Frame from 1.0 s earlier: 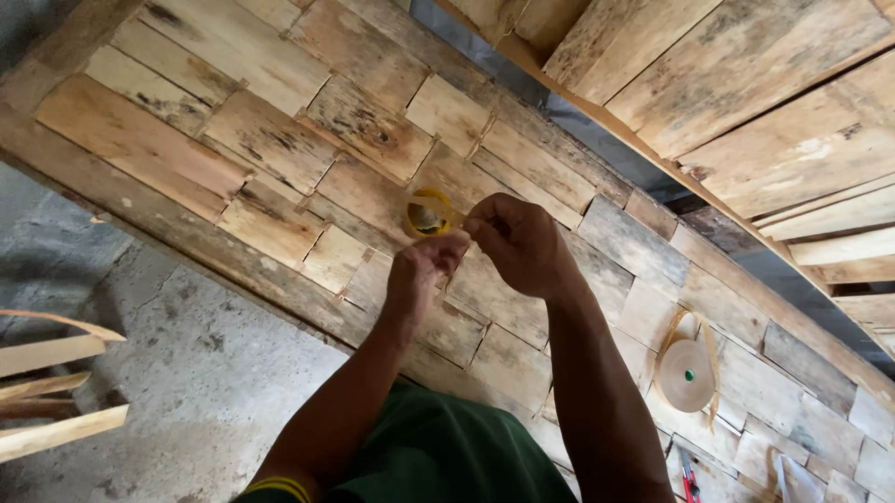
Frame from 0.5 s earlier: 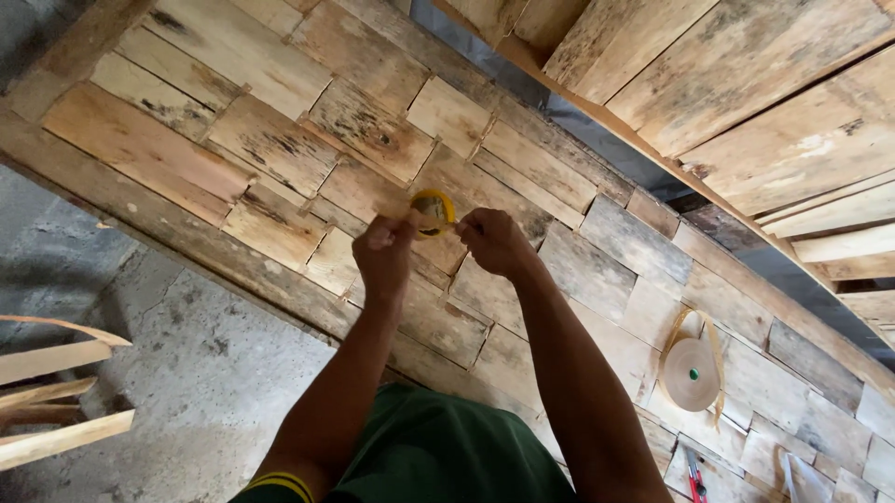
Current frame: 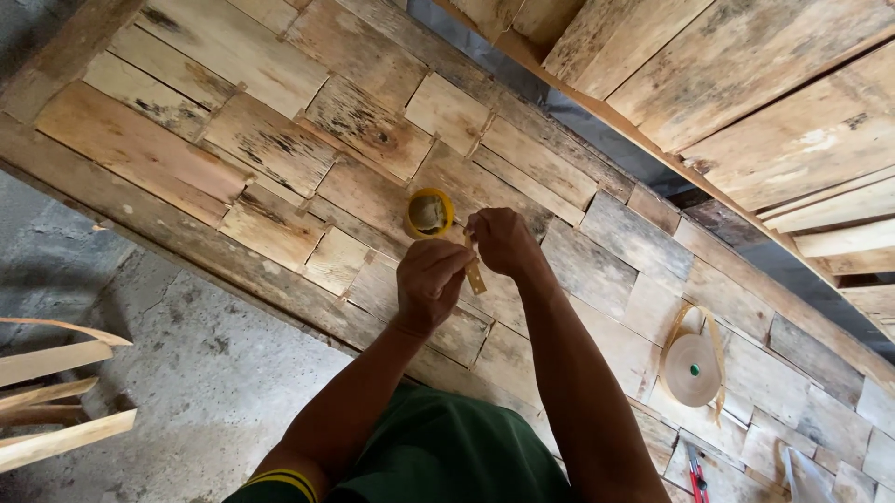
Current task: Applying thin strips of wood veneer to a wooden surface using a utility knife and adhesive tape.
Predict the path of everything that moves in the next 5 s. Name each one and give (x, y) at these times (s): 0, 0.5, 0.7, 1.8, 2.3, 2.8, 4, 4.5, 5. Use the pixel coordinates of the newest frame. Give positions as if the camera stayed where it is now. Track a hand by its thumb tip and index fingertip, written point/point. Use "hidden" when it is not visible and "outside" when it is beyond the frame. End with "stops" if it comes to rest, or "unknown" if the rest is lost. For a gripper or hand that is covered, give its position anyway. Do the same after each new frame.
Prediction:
short strip of brown paper tape: (473, 268) (434, 210) (394, 206) (466, 291) (550, 327) (541, 335) (537, 192) stops
left hand: (466, 259)/(467, 250) (408, 206)/(417, 212) (386, 205)/(392, 205) (471, 313)/(462, 313) (549, 345)/(535, 337) (531, 346)/(527, 302) (527, 204)/(526, 210) stops
right hand: (475, 217)/(473, 233) (501, 219)/(516, 188) (456, 240)/(463, 195) (510, 300)/(514, 280) (563, 323)/(581, 289) (565, 356)/(574, 344) (553, 177)/(561, 160) (547, 175)/(555, 159) (535, 174)/(549, 155)

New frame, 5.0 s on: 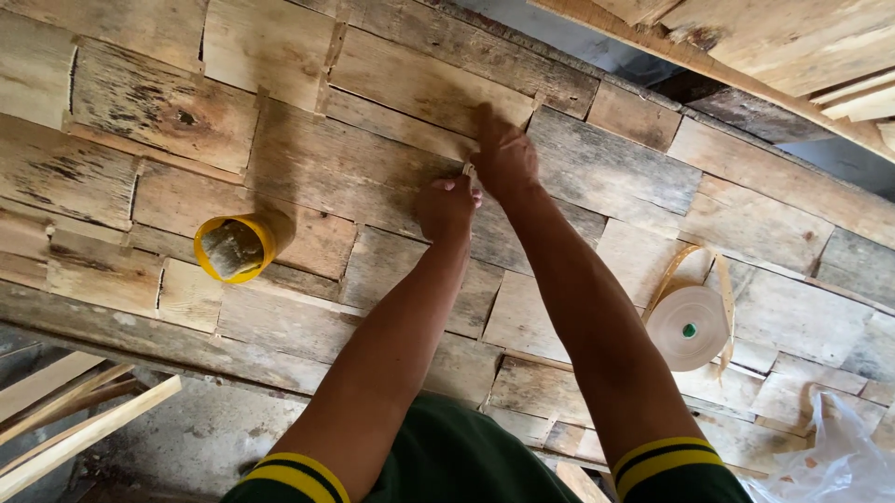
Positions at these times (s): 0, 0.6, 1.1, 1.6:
short strip of brown paper tape: (468, 169) (471, 168) (465, 182) (473, 187)
left hand: (466, 177)/(466, 185) (465, 179)/(470, 189) (464, 185)/(468, 195) (470, 192)/(473, 203)
right hand: (465, 149)/(480, 118) (471, 154)/(499, 120) (469, 178)/(494, 142) (533, 235)/(546, 217)

